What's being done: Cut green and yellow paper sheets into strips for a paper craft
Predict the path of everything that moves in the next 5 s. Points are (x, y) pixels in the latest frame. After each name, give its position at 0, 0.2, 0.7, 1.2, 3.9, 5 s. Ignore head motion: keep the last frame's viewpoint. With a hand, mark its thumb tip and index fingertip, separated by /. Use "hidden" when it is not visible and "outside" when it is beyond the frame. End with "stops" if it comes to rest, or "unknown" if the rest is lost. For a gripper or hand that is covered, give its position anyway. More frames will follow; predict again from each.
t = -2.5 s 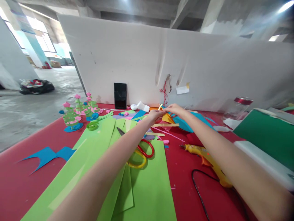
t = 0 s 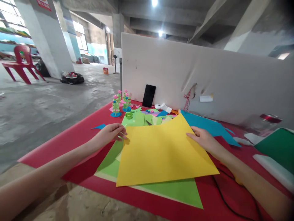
yellow paper sheet: (162, 153) (153, 154) (127, 159) (126, 158) (188, 137) (184, 139)
left hand: (125, 128)/(126, 132) (119, 133)/(124, 129) (107, 132)/(117, 126) (109, 131)/(117, 125) (176, 120)/(182, 102) (166, 110)/(169, 95)
right hand: (186, 132)/(183, 130) (188, 126)/(172, 124) (130, 171)/(127, 157) (126, 176)/(123, 162) unknown

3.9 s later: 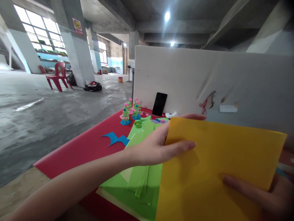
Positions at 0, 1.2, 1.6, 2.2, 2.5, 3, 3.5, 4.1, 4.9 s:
yellow paper sheet: (216, 172) (208, 169) (211, 171) (207, 171) (212, 182) outside outside outside outside
left hand: (196, 143)/(204, 118) (181, 125)/(184, 107) (180, 125)/(181, 110) (179, 125)/(179, 109) (166, 122)/(175, 116) (157, 181)/(163, 177) (153, 197)/(150, 195) (161, 194)/(160, 189) (145, 161)/(142, 168)

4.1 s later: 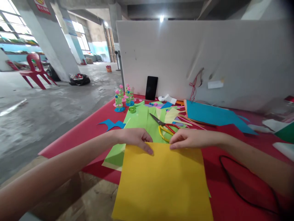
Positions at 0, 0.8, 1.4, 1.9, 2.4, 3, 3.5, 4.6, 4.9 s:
yellow paper sheet: (163, 183) (192, 183) (191, 180) (171, 185) (171, 184) (171, 183) (161, 167) (162, 173) (158, 165)
left hand: (154, 155)/(153, 153) (139, 135)/(138, 141) (137, 134)/(136, 139) (165, 147)/(168, 148) (143, 131)/(145, 129) (151, 148)/(151, 150) (142, 138)/(143, 140) (144, 140)/(145, 143) (140, 135)/(141, 137)
right hand: (172, 148)/(174, 155) (192, 147)/(201, 153) (192, 147)/(201, 154) (173, 148)/(181, 156) unknown

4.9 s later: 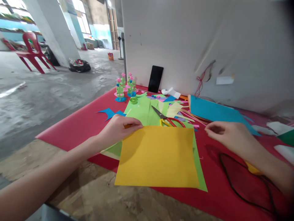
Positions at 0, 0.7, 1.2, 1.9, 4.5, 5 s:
yellow paper sheet: (157, 157) (140, 171) (146, 166) (171, 122) (181, 134) (197, 106)
left hand: (141, 127)/(141, 129) (144, 133)/(146, 132) (143, 131)/(144, 132) (135, 127)/(146, 123) unknown
right hand: (204, 130)/(204, 132) (152, 134)/(155, 141) (159, 134)/(160, 142) (199, 114)/(195, 114) (202, 116)/(196, 110) (221, 114)/(228, 102)

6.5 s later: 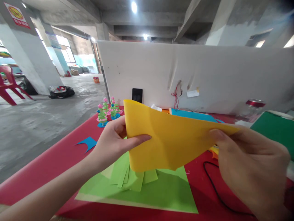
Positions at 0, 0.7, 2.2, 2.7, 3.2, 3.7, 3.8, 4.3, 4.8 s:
yellow paper sheet: (168, 136) (154, 167) (140, 208) (135, 205) (135, 205) (150, 201) (161, 188) (172, 196) (166, 192)
left hand: (147, 138)/(147, 126) (141, 124)/(140, 126) (155, 166)/(152, 167) (151, 160)/(148, 162) (151, 159)/(149, 162) (156, 161)/(154, 166) (151, 155)/(148, 158) (148, 159)/(146, 162) (154, 146)/(156, 147)
right hand: (207, 134)/(211, 126) (186, 130)/(189, 133) (187, 146)/(189, 153) (182, 157)/(178, 155) (178, 153)/(168, 144) (170, 158)/(166, 160) (180, 150)/(176, 150) (170, 155)/(169, 160) (167, 153)/(166, 158)

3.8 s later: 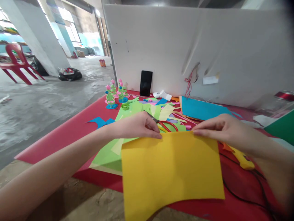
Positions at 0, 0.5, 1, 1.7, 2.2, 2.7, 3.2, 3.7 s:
yellow paper sheet: (171, 169) (182, 177) (176, 173) (172, 179) (183, 161) (174, 175) (181, 156) (176, 166)
left hand: (162, 137)/(158, 140) (159, 141)/(156, 144) (166, 129)/(167, 130) (162, 140)/(167, 143) (144, 113)/(144, 115) (167, 139)/(170, 142) (145, 112)/(144, 114) (165, 133)/(166, 136)
right hand: (195, 136)/(189, 135) (183, 139)/(181, 144) (179, 138)/(177, 142) (175, 141)/(169, 144) (186, 133)/(184, 135) (177, 140)/(171, 142) (184, 130)/(182, 132) (177, 134)/(172, 134)

